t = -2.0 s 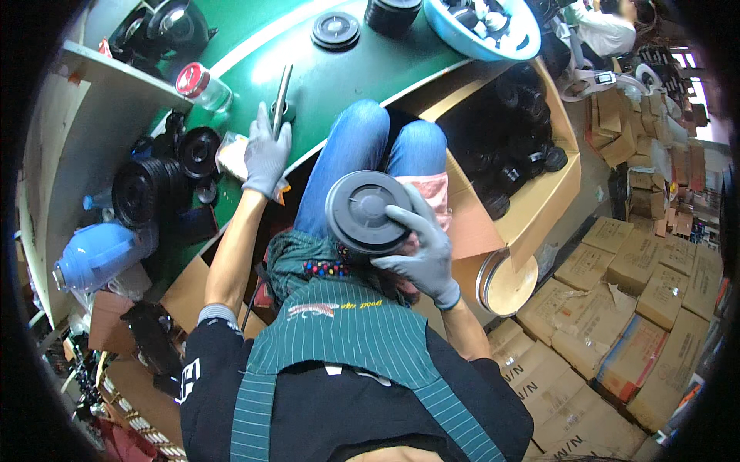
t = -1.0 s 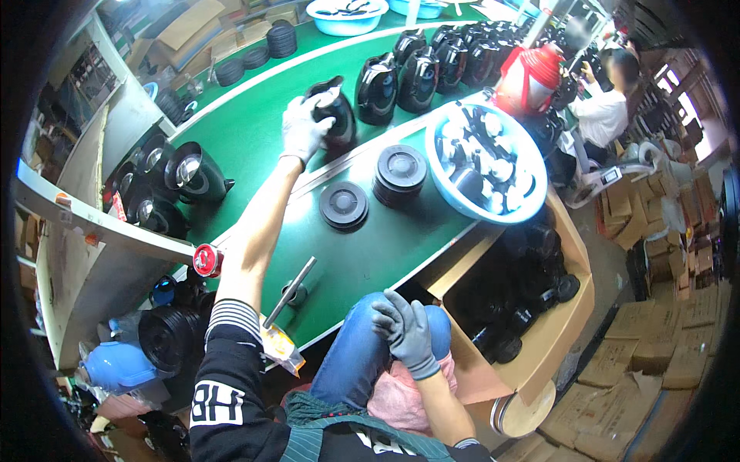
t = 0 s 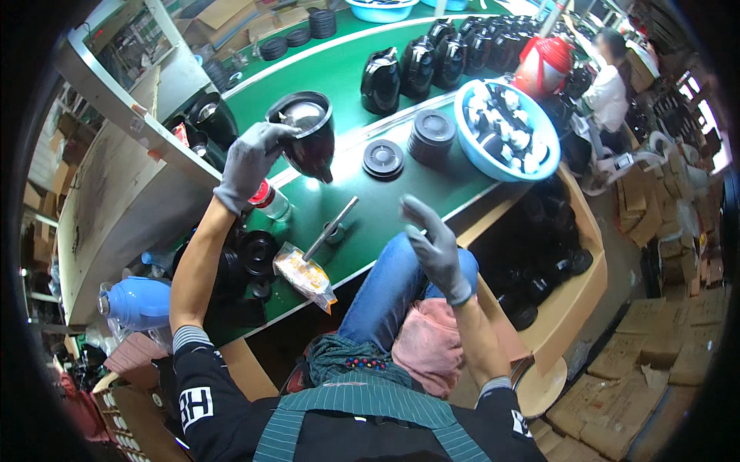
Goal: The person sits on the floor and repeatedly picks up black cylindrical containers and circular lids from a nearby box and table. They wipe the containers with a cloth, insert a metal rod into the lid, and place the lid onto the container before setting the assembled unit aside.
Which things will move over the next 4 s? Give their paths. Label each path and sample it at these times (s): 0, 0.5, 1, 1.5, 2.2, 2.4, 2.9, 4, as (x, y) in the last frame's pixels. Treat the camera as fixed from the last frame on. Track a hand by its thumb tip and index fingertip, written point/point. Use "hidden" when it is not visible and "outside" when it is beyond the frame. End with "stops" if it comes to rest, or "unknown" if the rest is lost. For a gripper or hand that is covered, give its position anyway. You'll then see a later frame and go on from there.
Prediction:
black thermos jug: (305, 134) (391, 279) (397, 294) (324, 308) (373, 301) (375, 305) (376, 320) (397, 334)
round black lid: (383, 158) (383, 158) (383, 158) (383, 158) (399, 185) (404, 274) (432, 331) (451, 358)
left hand: (279, 150)/(288, 133) (341, 273)/(358, 250) (359, 285)/(359, 261) (345, 306)/(359, 296) (358, 309)/(371, 302) (370, 322)/(376, 304) (358, 335)/(377, 315) (392, 327)/(409, 317)
right hand: (405, 230)/(406, 200) (420, 314)/(432, 292) (427, 334)/(443, 306) (421, 222)/(412, 220) (393, 199)/(406, 179) (413, 319)/(415, 256) (421, 375)/(433, 319) (427, 400)/(441, 340)

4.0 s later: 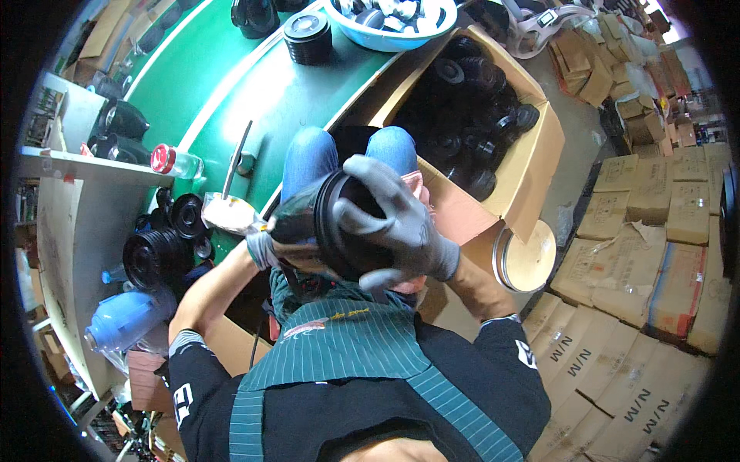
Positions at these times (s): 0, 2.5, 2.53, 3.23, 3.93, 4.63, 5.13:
black thermos jug: (318, 228) (279, 209) (282, 214) (313, 218) (338, 198) (340, 244) (340, 244)
metal T-handle socket wrench: (240, 161) (240, 161) (240, 161) (240, 161) (240, 161) (323, 165) (329, 180)
round black lid: (356, 225) (336, 201) (345, 208) (374, 202) (386, 160) (338, 229) (338, 229)
left hand: (325, 227)/(341, 211) (253, 207)/(259, 188) (255, 210)/(259, 190) (271, 211)/(271, 181) (297, 219)/(290, 191) (304, 181)/(310, 153) (366, 249)/(335, 178)
right hand: (361, 290)/(338, 207) (342, 237)/(336, 148) (345, 236)/(340, 147) (382, 171)/(359, 161) (392, 150)/(371, 132) (423, 134)/(380, 118) (339, 137)/(323, 147)

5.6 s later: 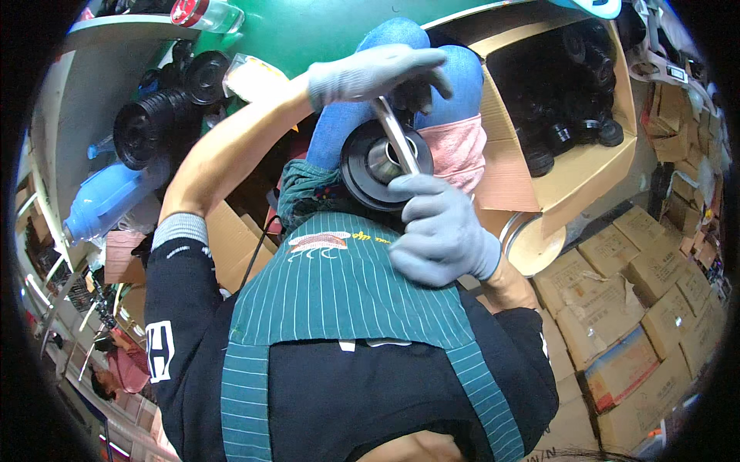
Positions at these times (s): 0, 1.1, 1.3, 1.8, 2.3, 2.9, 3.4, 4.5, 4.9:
black thermos jug: (379, 179) (379, 179) (379, 170) (432, 124) (362, 32) outside outside stops
black thermos jug: outside outside outside outside outside outside outside (404, 81) (346, 75)
metal T-handle socket wrench: (394, 141) (314, 9) (307, 26) (313, 27) stops
round black lid: (385, 164) (385, 164) (387, 157) (483, 102) (439, 24) hidden hidden hidden hidden
left hand: (440, 61)/(445, 94) (296, 20)/(303, 31) (303, 38)/(293, 48) (303, 113)/(296, 81) (326, 84)/(288, 33) unknown
right hand: (399, 262)/(409, 255) (410, 203)/(446, 138) (378, 209)/(411, 142) (459, 156)/(496, 103) (473, 45)/(438, 28) (497, 65)/(429, 48) (484, 67)/(424, 48) (445, 149)/(477, 120) (394, 154)/(420, 117)

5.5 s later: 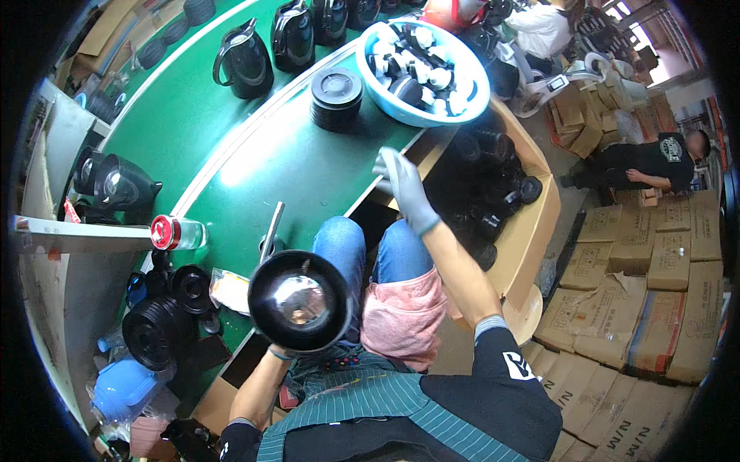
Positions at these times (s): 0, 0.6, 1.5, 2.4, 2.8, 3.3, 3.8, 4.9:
black thermos jug: (299, 301) (317, 301) (325, 298) (336, 308) (361, 311) (364, 319) (353, 295) (344, 320)
round black lid: (335, 87) (332, 87) (378, 301) (413, 318) (427, 294) (438, 317) (408, 270) (419, 341)
left hand: (314, 291)/(318, 268) (316, 300)/(321, 279) (325, 313)/(327, 286) (279, 309)/(295, 287) (304, 310)/(300, 285) (320, 311)/(312, 277) (311, 313)/(317, 286) (302, 317)/(300, 290)
right hand: (381, 152)/(372, 158) (314, 111)/(376, 88) (392, 337)/(385, 290) (431, 360)/(419, 286) (437, 292)/(412, 267) (437, 326)/(422, 271) (414, 263)/(397, 254) (431, 384)/(412, 308)

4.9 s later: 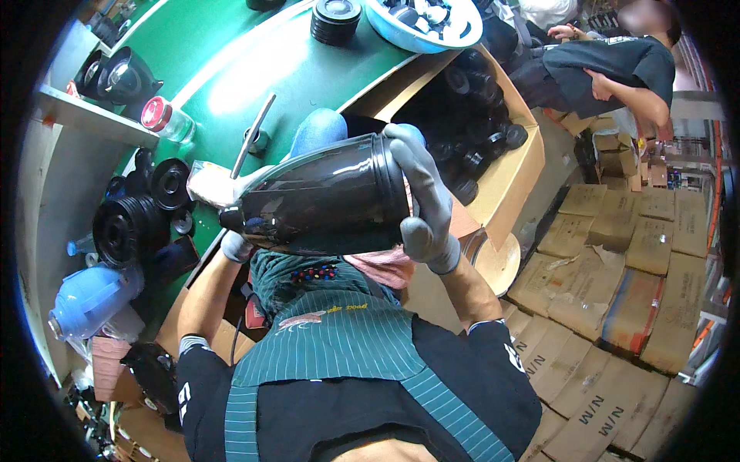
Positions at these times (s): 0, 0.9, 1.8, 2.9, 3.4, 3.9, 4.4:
black thermos jug: (318, 199) (310, 189) (322, 193) (339, 240) stops
metal T-handle socket wrench: (254, 137) (254, 137) (254, 137) (349, 154) (355, 188) (353, 193) (348, 218)
round black lid: (397, 188) (390, 182) (406, 196) (341, 225) stops
left hand: (275, 207)/(277, 181) (274, 184)/(277, 159) (274, 191)/(282, 169) (331, 164)/(337, 138) (362, 206)/(342, 135) (401, 149)/(423, 131) (308, 113)/(313, 103)
right hand: (408, 235)/(392, 147) (383, 226)/(392, 157) (419, 222)/(420, 135) (442, 140)/(407, 118) (366, 154)/(354, 148) (328, 293)/(341, 282) (386, 107)/(322, 112)

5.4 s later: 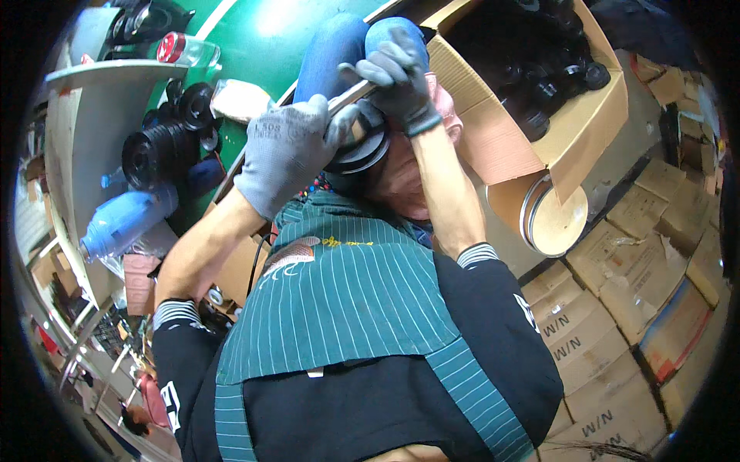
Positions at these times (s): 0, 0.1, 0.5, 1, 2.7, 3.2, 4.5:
black thermos jug: (156, 20) (156, 20) (156, 20) (156, 20) (156, 20) outside (304, 76)
metal T-handle socket wrench: (350, 106) (356, 110) (345, 115) (308, 32) (264, 36) stops
left hand: (352, 118)/(318, 122) (349, 113)/(326, 118) (353, 50)/(360, 67) (293, 26)/(306, 37) outside (159, 14)/(153, 4) (290, 91)/(305, 66)
right hand: (395, 31)/(409, 67) (409, 53)/(416, 88) (432, 153)/(425, 182) (388, 152)/(410, 87) (412, 28)/(370, 32) (392, 25)/(363, 26) (350, 103)/(355, 71)

